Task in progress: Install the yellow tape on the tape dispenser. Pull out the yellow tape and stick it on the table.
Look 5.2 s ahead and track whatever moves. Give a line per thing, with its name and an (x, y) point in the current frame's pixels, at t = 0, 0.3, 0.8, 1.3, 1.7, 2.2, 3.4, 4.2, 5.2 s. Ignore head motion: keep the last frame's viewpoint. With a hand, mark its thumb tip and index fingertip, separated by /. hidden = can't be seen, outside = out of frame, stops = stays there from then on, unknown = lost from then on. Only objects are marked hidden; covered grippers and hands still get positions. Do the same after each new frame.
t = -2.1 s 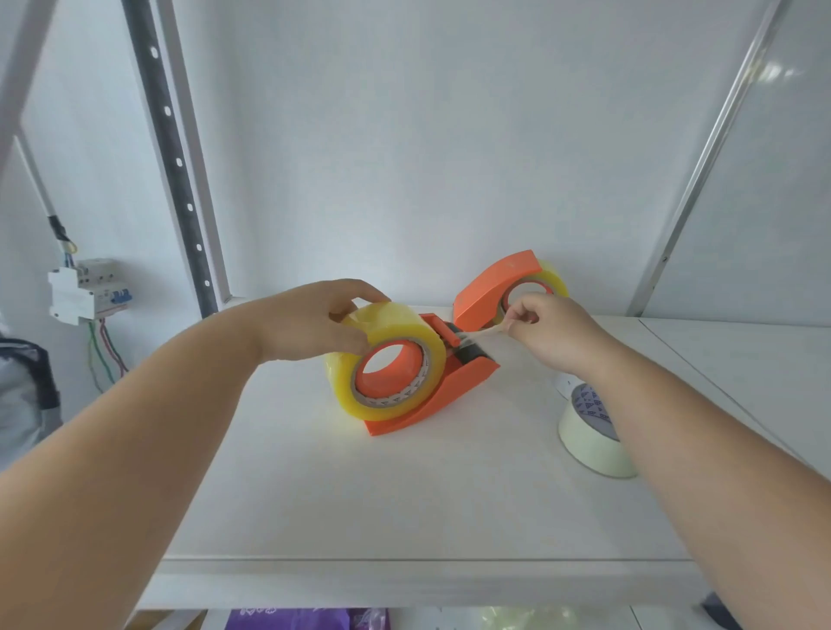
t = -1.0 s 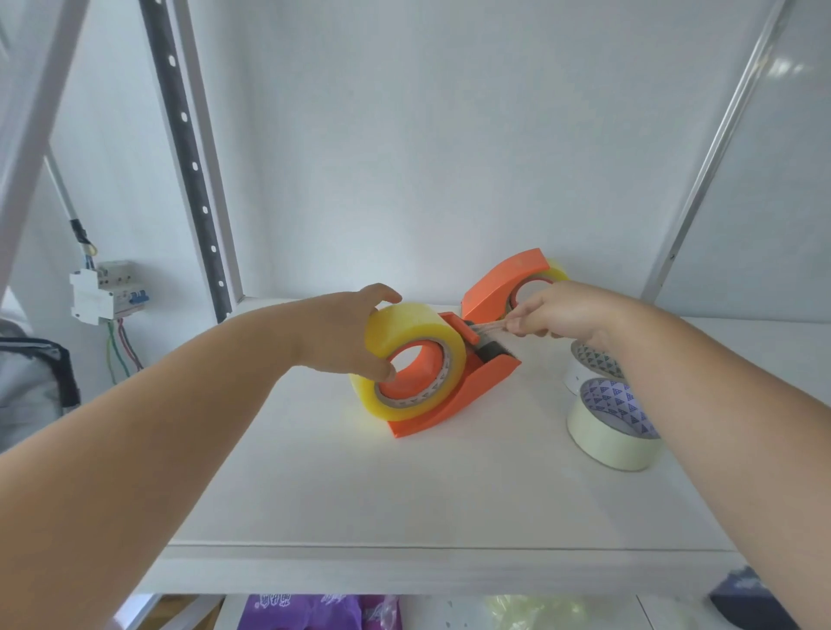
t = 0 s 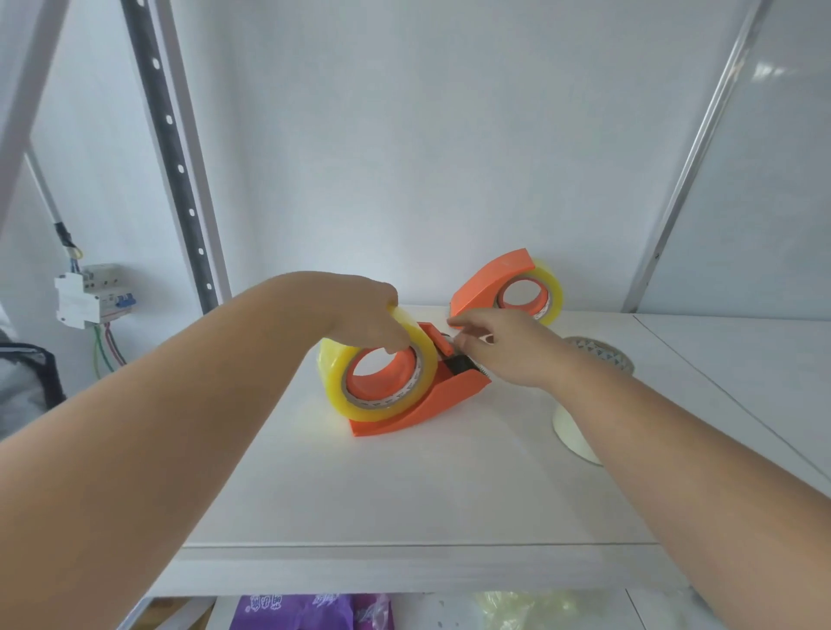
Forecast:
orange tape dispenser with yellow tape roll: (397, 373) (406, 377) (405, 376) (380, 373) (372, 361) (364, 301) (370, 294) (405, 324) (414, 329)
left hand: (397, 334)/(384, 322) (399, 339)/(397, 321) (422, 346)/(385, 332) (334, 361)/(353, 333) (364, 340)/(354, 319) (333, 276)/(336, 272) (334, 296)/(356, 309) (363, 323)/(361, 366) (412, 277)/(373, 291)
right hand: (454, 332)/(444, 319) (451, 351)/(440, 330) (460, 320)/(456, 314) (514, 308)/(511, 303) (519, 298)/(515, 294) (473, 279)/(467, 295) (365, 308)/(401, 263) (420, 310)/(401, 266) (398, 331)/(382, 274)

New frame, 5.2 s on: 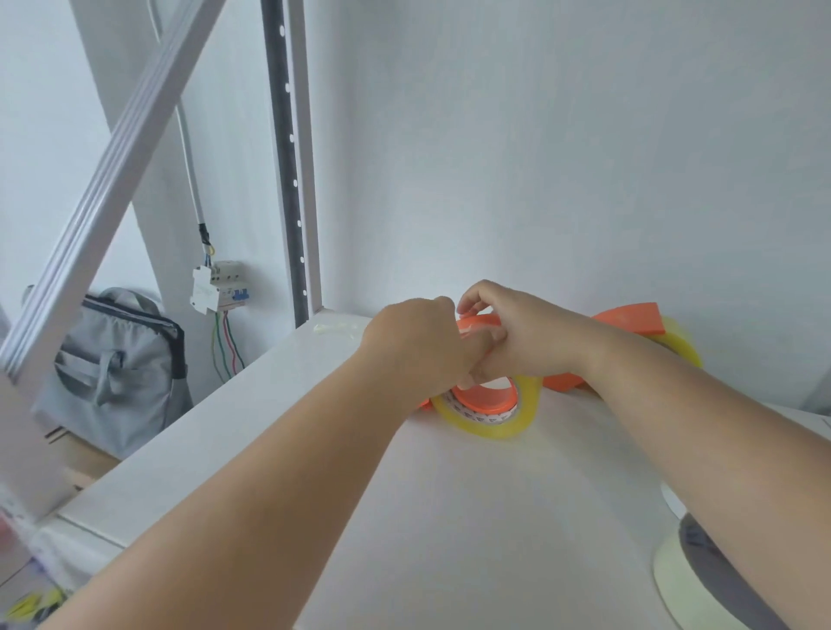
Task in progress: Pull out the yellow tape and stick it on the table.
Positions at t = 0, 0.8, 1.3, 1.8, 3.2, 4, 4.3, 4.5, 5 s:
orange tape dispenser with yellow tape roll: (480, 384) (485, 385) (488, 387) (483, 402) (494, 407) (525, 421) (600, 436) (610, 439) (669, 457)
left hand: (487, 323)/(441, 332) (304, 330)/(289, 365) (276, 334)/(273, 298) (349, 362)/(328, 377) (403, 410)/(420, 382) (403, 402)/(416, 385) stops
right hand: (457, 385)/(454, 314) (497, 378)/(471, 340) (491, 395)/(475, 343) (380, 386)/(382, 343) (407, 415)/(422, 392) (443, 427)/(453, 395) (513, 444)/(517, 416) (522, 448)/(523, 419) (576, 462)/(573, 430)

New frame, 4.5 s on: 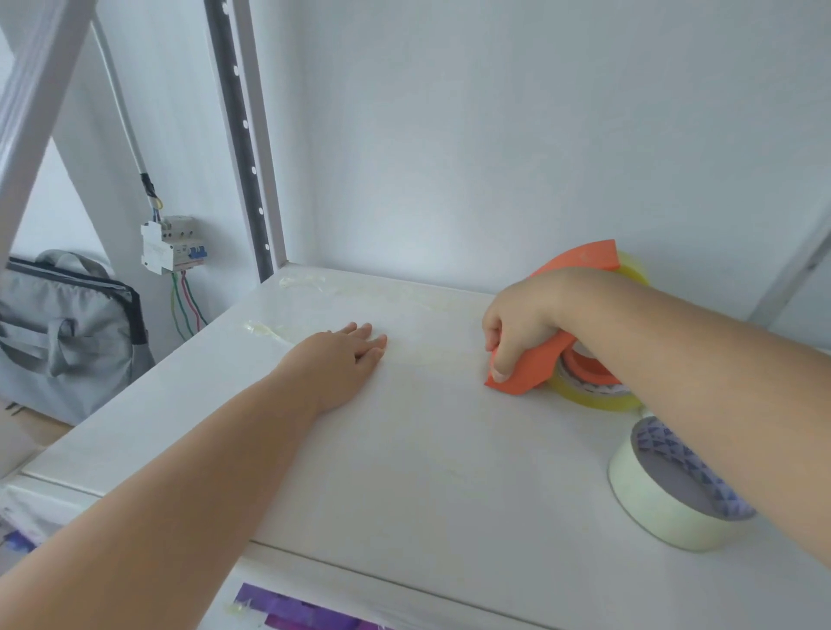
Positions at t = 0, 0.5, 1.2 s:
orange tape dispenser with yellow tape roll: (571, 364) (623, 376) (620, 371)
right hand: (491, 379)/(492, 354) (540, 388)/(538, 361) (520, 324)/(523, 318)

